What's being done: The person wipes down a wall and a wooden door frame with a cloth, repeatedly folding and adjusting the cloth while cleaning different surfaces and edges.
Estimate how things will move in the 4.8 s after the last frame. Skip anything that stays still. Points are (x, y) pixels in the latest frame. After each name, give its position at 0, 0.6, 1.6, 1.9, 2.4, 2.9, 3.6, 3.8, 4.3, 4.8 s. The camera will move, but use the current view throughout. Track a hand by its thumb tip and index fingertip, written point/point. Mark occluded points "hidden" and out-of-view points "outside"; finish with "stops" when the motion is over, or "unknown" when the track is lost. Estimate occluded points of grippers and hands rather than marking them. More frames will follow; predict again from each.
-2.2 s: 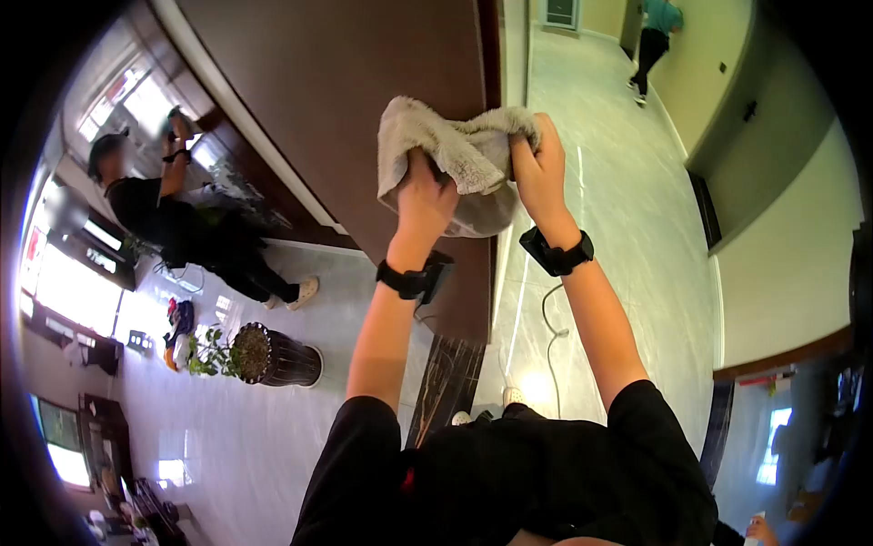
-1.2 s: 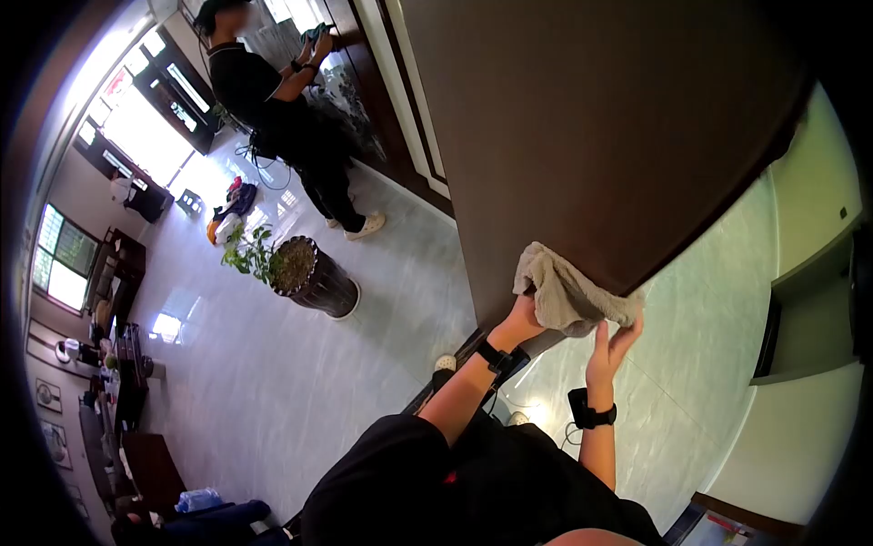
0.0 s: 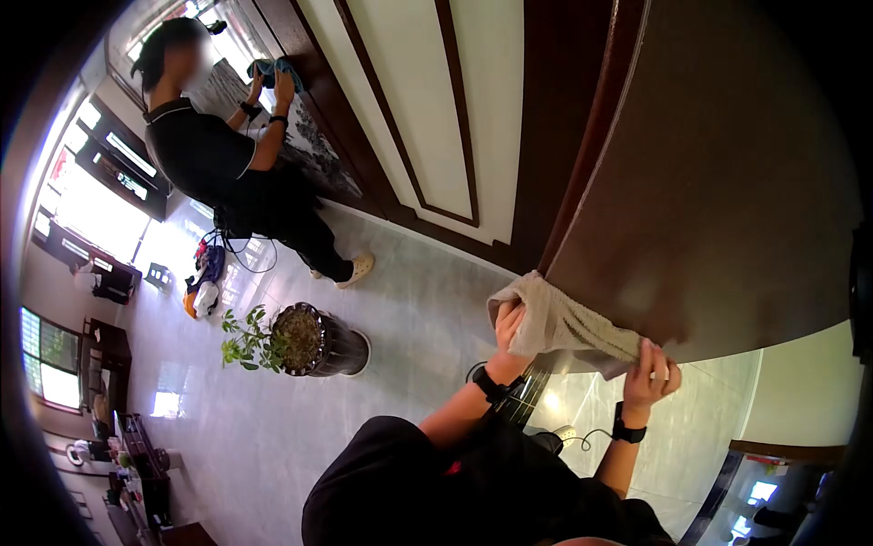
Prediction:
gray cleaning cloth: (562, 324) (571, 271) (550, 266) (552, 287) (573, 269) (563, 270) (545, 313) (563, 307) (623, 318) (683, 355)
left hand: (543, 314)/(541, 294) (575, 254)/(568, 221) (569, 237)/(563, 196) (568, 264)/(566, 231) (575, 229)/(558, 186) (569, 236)/(566, 191) (560, 309)/(549, 273) (579, 295)/(570, 264) (635, 312)/(631, 281) (691, 362)/(690, 338)
right hand: (654, 351)/(654, 346) (586, 299)/(603, 285) (562, 301)/(566, 292) (557, 307)/(565, 294) (592, 320)/(603, 308) (578, 301)/(603, 285) (571, 321)/(574, 310) (582, 317)/(596, 307) (656, 335)/(684, 325) (702, 366)/(723, 356)

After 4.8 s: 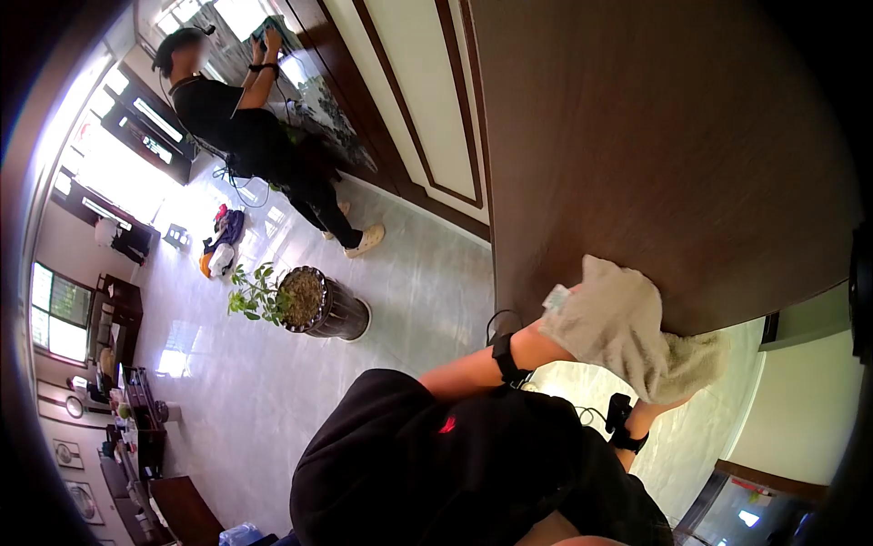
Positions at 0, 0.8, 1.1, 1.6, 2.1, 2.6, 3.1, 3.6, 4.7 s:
gray cleaning cloth: (630, 334) (561, 275) (542, 279) (578, 248) (565, 295) (575, 290) (518, 270) (528, 250) (504, 238)
left hand: (628, 337)/(629, 312) (529, 231)/(516, 200) (505, 234)/(492, 211) (527, 219)/(516, 187) (503, 263)/(493, 235) (562, 281)/(558, 244) (525, 255)/(516, 220) (521, 230)/(533, 190) (517, 247)/(535, 205)
right hand: (658, 354)/(683, 348) (580, 301)/(596, 284) (590, 314)/(608, 302) (654, 280)/(691, 280) (628, 340)/(652, 333) (680, 344)/(702, 336) (535, 298)/(545, 284) (526, 274)/(549, 262) (505, 209)/(537, 208)

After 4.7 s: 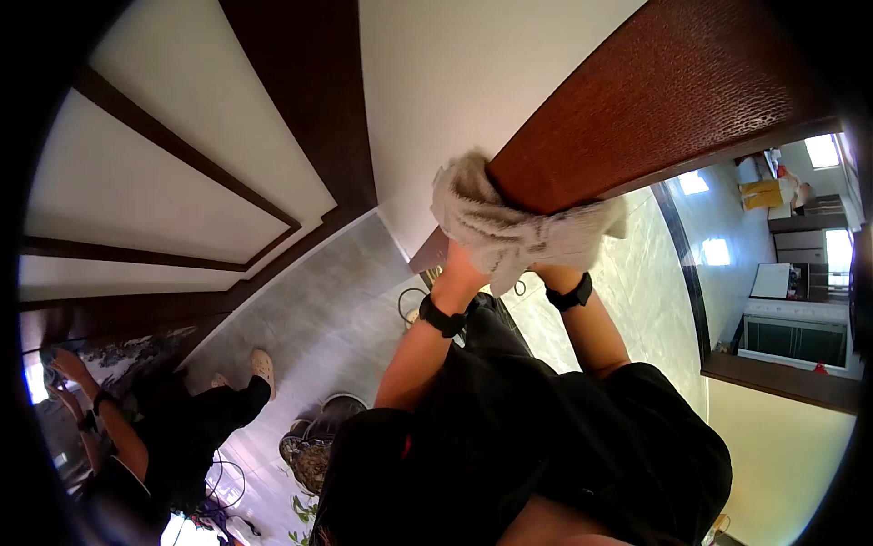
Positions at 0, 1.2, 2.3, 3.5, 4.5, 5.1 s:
gray cleaning cloth: (516, 232) (513, 230) (542, 222) (511, 224) (623, 167) (622, 181)
left hand: (531, 224)/(504, 171) (514, 232)/(485, 182) (522, 232)/(523, 201) (481, 245)/(472, 221) (573, 195)/(587, 177) (596, 187)/(601, 165)
right hand: (489, 208)/(482, 168) (525, 232)/(529, 221) (530, 222)/(540, 183) (501, 227)/(509, 194) (666, 138)/(686, 120) (666, 158)/(675, 143)

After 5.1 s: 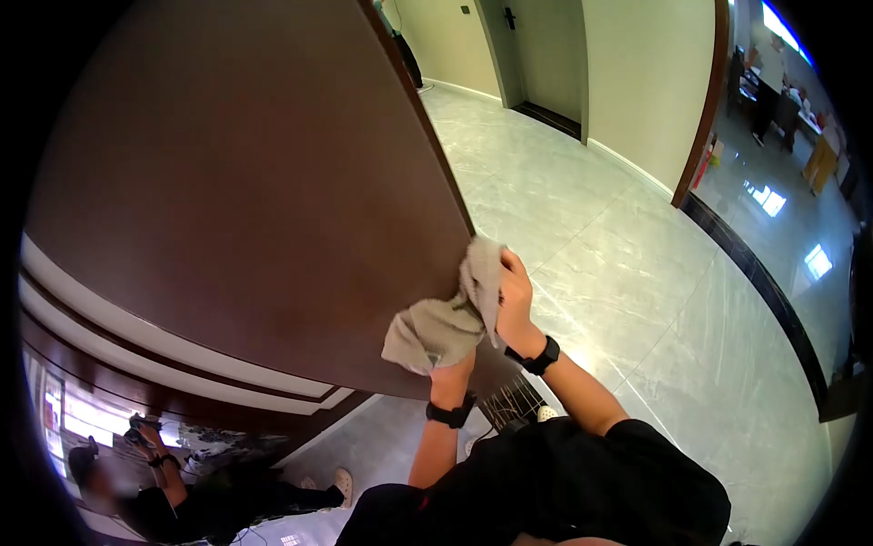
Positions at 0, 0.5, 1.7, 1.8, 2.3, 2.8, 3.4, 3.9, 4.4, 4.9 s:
gray cleaning cloth: (447, 317) (458, 308) (436, 328) (434, 327) (433, 334) (442, 282) (458, 304) (480, 313) (480, 215) (401, 299)
right hand: (475, 273)/(471, 251) (487, 295)/(486, 276) (464, 321)/(454, 299) (466, 322)/(456, 301) (476, 327)/(464, 308) (455, 291)/(439, 278) (457, 300)/(434, 269) (485, 304)/(466, 269) (460, 207)/(425, 189) (451, 254)/(409, 240)

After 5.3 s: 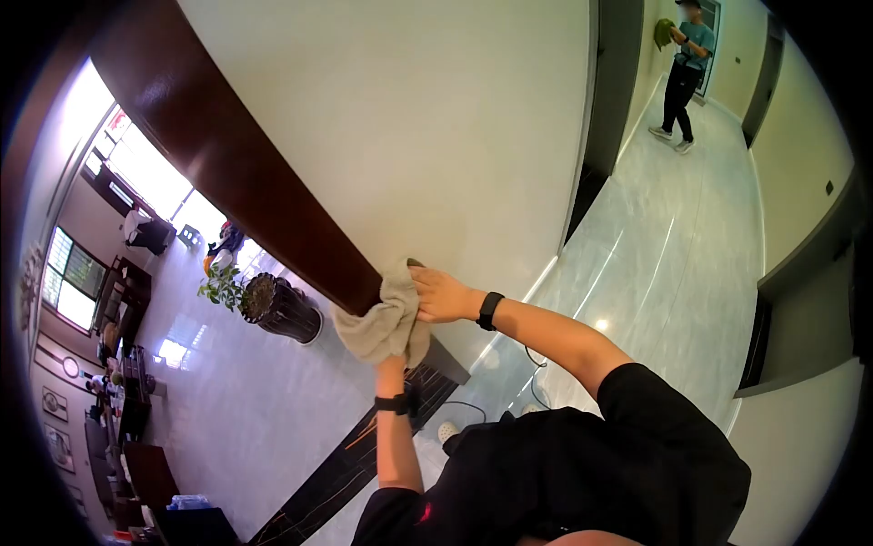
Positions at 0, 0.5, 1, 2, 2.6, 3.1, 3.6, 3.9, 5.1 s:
gray cleaning cloth: (385, 321) (339, 216) (359, 235) (347, 307) (375, 318) (408, 345) (335, 244) (387, 240) (463, 240)
left hand: (393, 321)/(378, 306) (333, 238)/(303, 225) (346, 256)/(311, 256) (349, 302)/(331, 294) (408, 324)/(391, 314) (411, 324)/(401, 316) (374, 259)/(365, 238) (421, 272)/(396, 256) (462, 253)/(450, 230)
right hand: (409, 303)/(389, 284) (365, 167)/(349, 134) (370, 190)/(359, 162) (366, 273)/(356, 237) (374, 305)/(369, 279) (416, 316)/(414, 290) (370, 129)/(363, 117) (408, 178)/(406, 165) (466, 254)/(467, 226)

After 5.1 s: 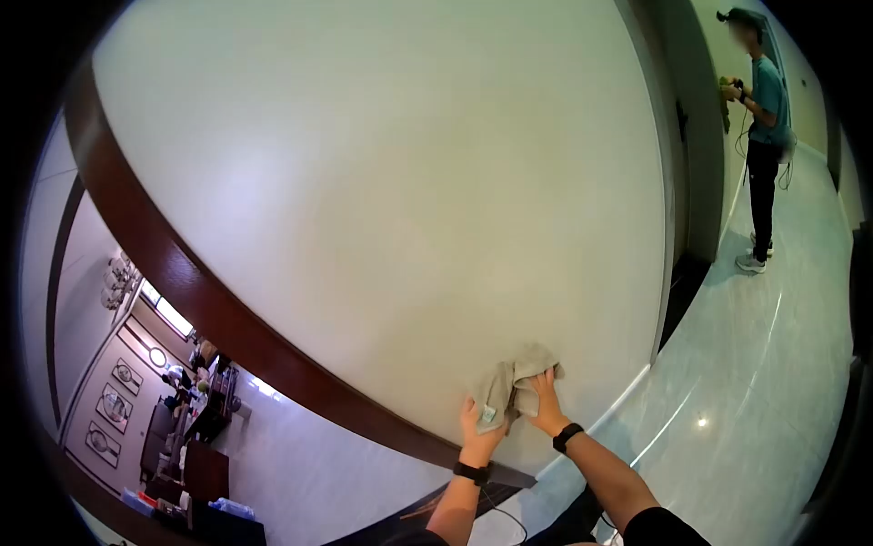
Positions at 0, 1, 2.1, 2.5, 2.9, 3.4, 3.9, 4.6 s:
gray cleaning cloth: (510, 382) (482, 319) (431, 428) (429, 443) (390, 434) (424, 428) (424, 438) (411, 435)
left hand: (504, 397)/(493, 374) (496, 350)/(468, 327) (434, 428)/(414, 424) (441, 442)/(426, 430) (401, 451)/(385, 427) (437, 442)/(429, 422) (433, 450)/(429, 437) (411, 439)/(409, 423)
right hand: (515, 393)/(520, 364) (484, 324)/(473, 311) (440, 442)/(420, 435) (429, 469)/(420, 459) (388, 436)/(383, 428) (419, 436)/(418, 428) (430, 450)/(431, 431) (424, 447)/(442, 424)

